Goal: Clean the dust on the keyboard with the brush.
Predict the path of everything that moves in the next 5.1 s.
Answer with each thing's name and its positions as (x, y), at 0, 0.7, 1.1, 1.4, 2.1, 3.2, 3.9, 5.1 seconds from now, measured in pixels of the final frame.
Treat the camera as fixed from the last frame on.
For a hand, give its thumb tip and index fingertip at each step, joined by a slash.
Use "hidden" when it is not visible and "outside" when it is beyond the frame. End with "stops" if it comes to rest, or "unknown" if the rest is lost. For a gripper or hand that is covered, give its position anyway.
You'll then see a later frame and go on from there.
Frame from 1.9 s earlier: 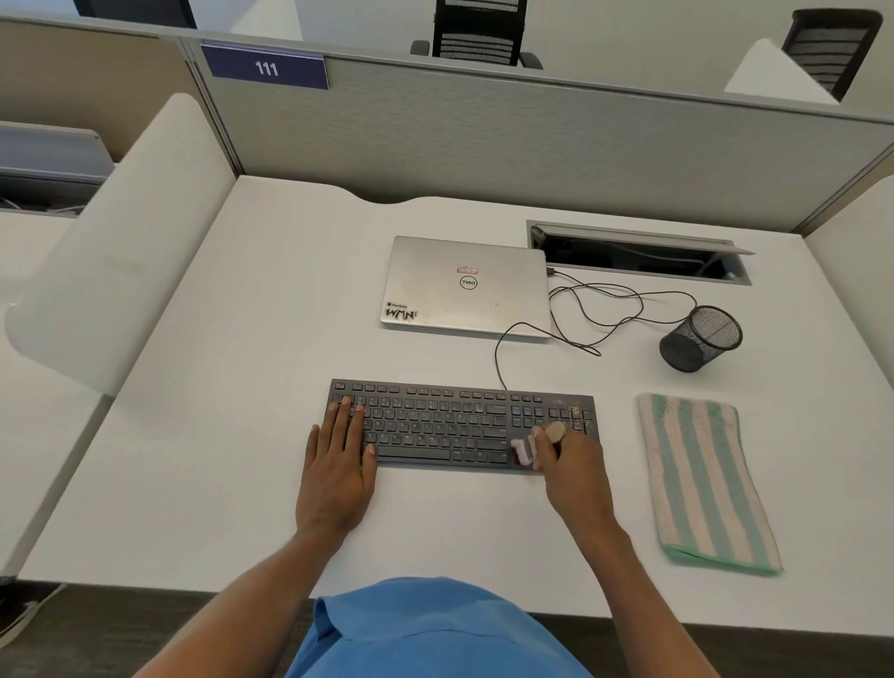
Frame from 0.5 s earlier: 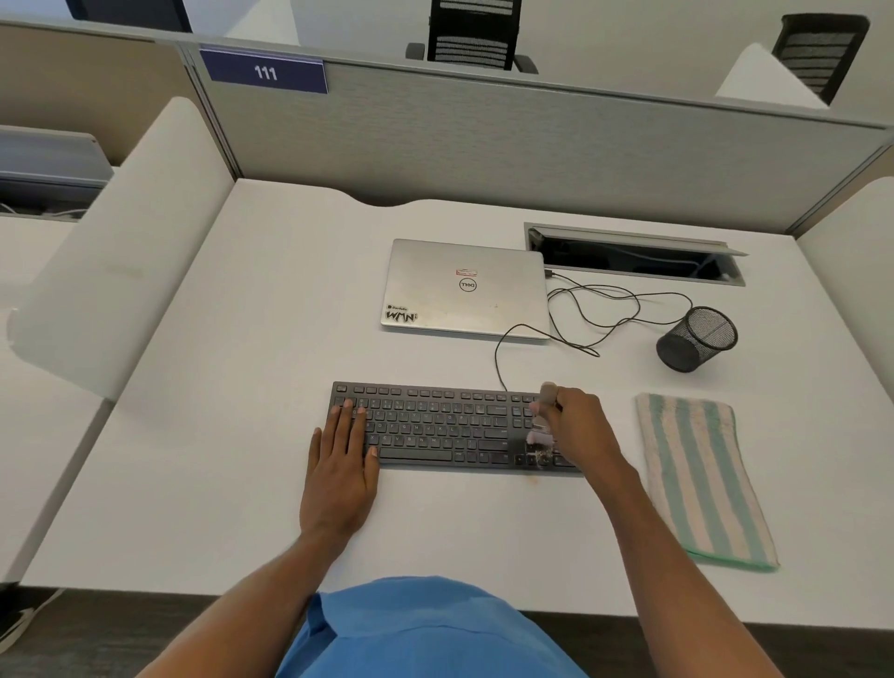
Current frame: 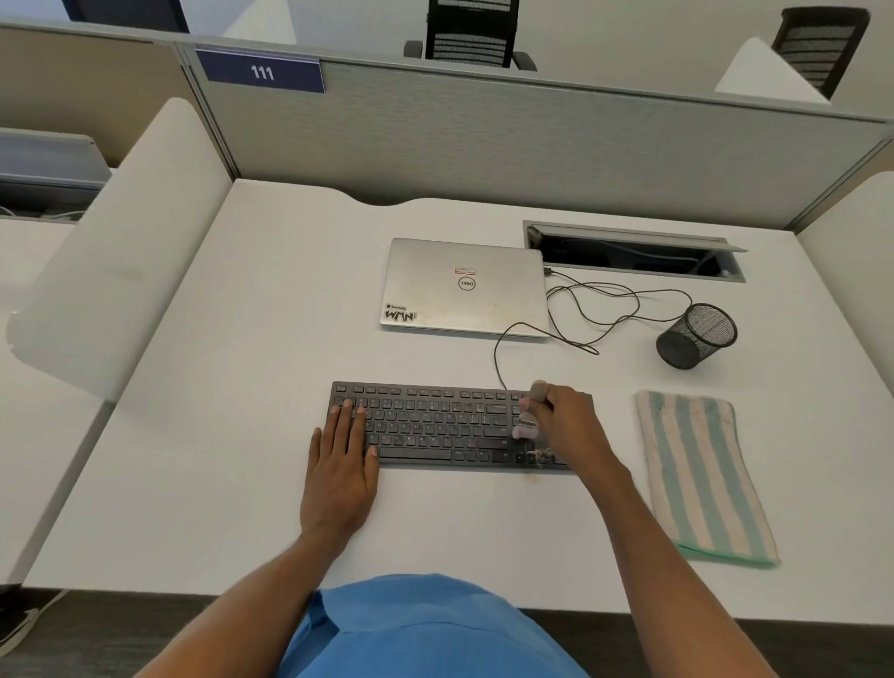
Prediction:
small cleaning brush: (529, 414) (540, 436) (535, 438) (519, 433) (537, 440) (551, 429) (548, 448) (534, 435)
right hand: (533, 409)/(536, 423) (541, 423)/(539, 437) (537, 424)/(531, 436) (517, 425)/(521, 442) (547, 417)/(546, 451) (557, 412)/(557, 444) (555, 428)/(559, 461) (533, 430)/(539, 454)

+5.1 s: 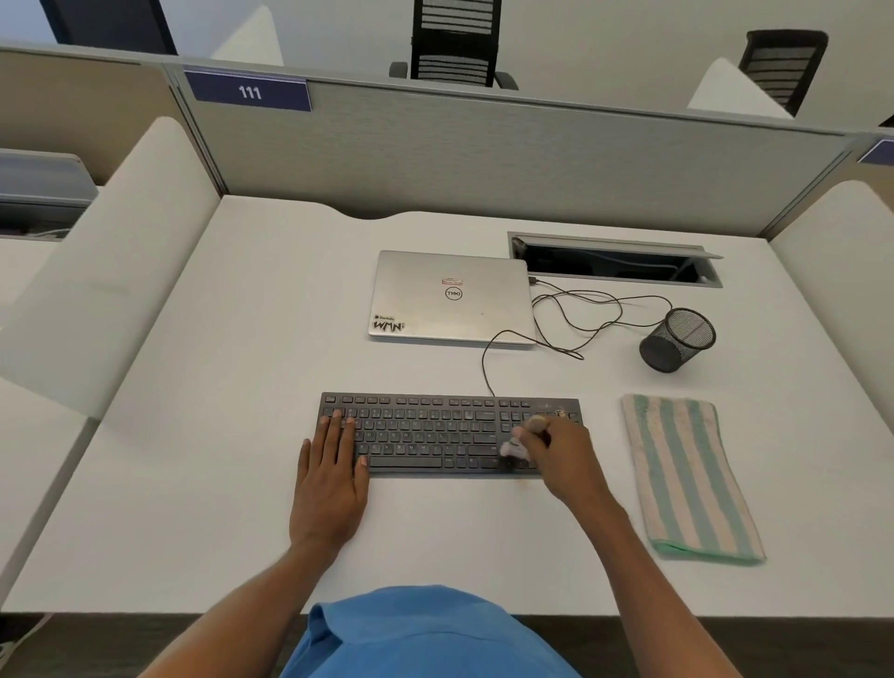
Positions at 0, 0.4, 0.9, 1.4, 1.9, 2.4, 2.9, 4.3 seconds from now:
small cleaning brush: (521, 439) (541, 439) (550, 448) (549, 459) (534, 446) (536, 445) (538, 437) (532, 431)
right hand: (521, 434)/(526, 457) (543, 427)/(538, 442) (558, 442)/(553, 449) (557, 450)/(549, 460) (545, 437)/(538, 448) (543, 438)/(535, 445) (544, 427)/(549, 451) (542, 409)/(545, 438)

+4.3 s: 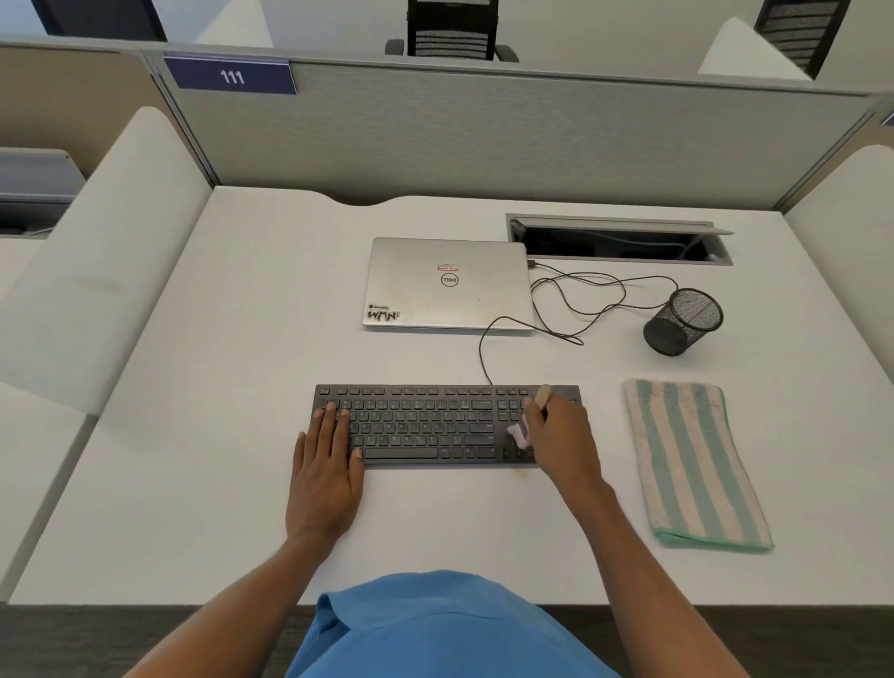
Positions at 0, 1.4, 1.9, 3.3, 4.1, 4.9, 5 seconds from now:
small cleaning brush: (527, 421) (545, 436) (525, 429) (570, 372) (550, 373) (576, 372) (559, 375)
left hand: (352, 451)/(338, 413) (351, 450)/(338, 415) (348, 450)/(337, 415) (458, 454)/(453, 412) stops
right hand: (537, 398)/(540, 428) (549, 420)/(548, 447) (528, 418)/(528, 442) (572, 358)/(571, 377) (559, 364)/(561, 383) (577, 363)/(579, 380) (563, 360)/(565, 378)

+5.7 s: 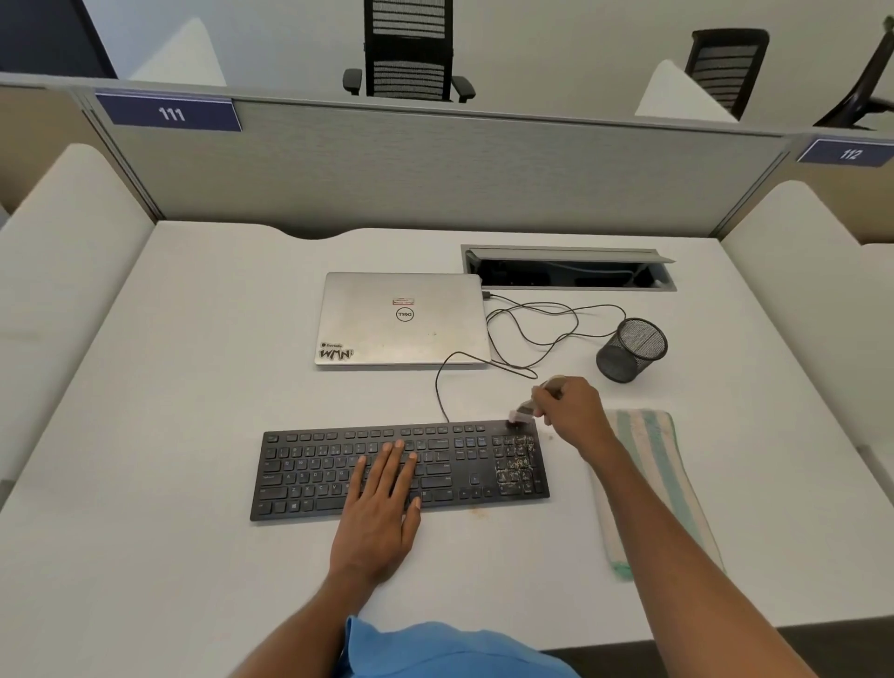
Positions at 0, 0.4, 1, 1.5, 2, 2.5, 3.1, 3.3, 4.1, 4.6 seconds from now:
small cleaning brush: (532, 404) (542, 408) (552, 427) (550, 430) (546, 426) (535, 424) (537, 440) (529, 419) (523, 440) (512, 429)
right hand: (541, 396)/(540, 417) (546, 399)/(551, 419) (557, 411)/(556, 435) (555, 415)/(553, 440) (550, 411)/(549, 437) (540, 408)/(542, 435) (540, 411)/(545, 443) (534, 399)/(534, 426) (526, 409)/(534, 436) (515, 401)/(517, 431)

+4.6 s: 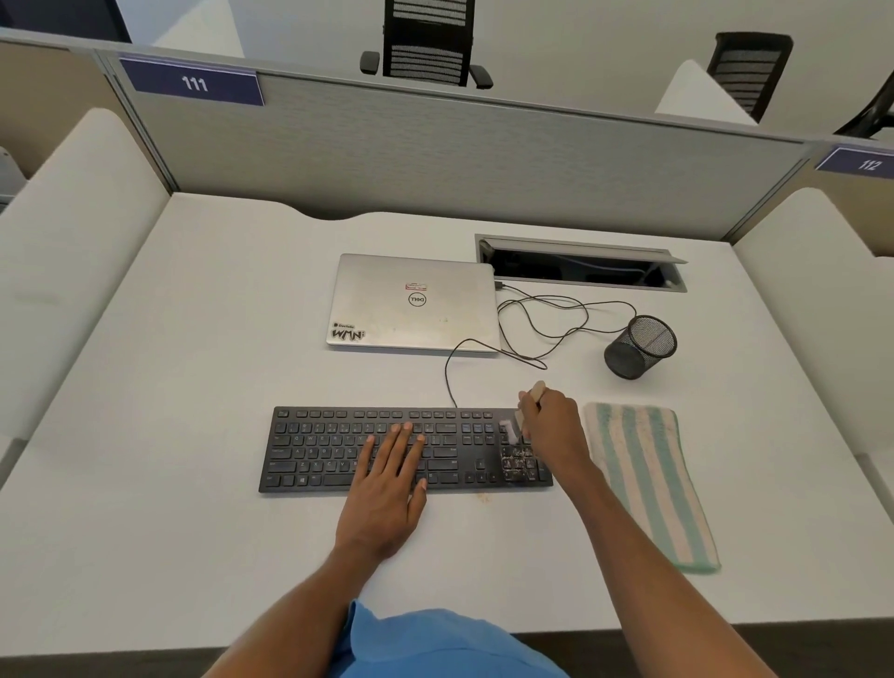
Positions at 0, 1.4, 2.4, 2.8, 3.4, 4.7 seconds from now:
right hand: (526, 389)/(527, 418) (516, 404)/(520, 419) (524, 400)/(527, 421) (532, 408)/(532, 428) (527, 404)/(526, 425) (523, 418)/(524, 439)

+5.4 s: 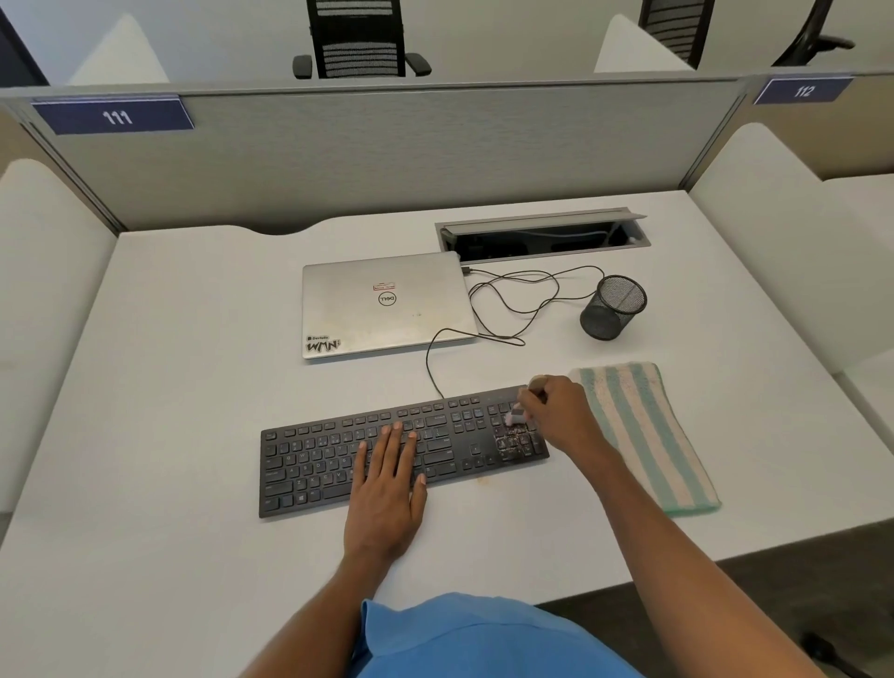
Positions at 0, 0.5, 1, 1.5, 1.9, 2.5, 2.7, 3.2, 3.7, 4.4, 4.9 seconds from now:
small cleaning brush: (522, 407) (533, 392) (533, 394) (535, 400) (546, 395) (547, 407) (546, 394) (541, 396) (531, 402) (528, 406) (523, 401)
right hand: (522, 393)/(524, 412) (541, 374)/(534, 393) (539, 372)/(540, 402) (542, 379)/(544, 407) (555, 377)/(555, 403) (552, 389)/(557, 417) (555, 376)/(554, 404) (545, 379)/(549, 410) (536, 386)/(535, 415) (532, 377)/(536, 411) (526, 376)/(530, 411)

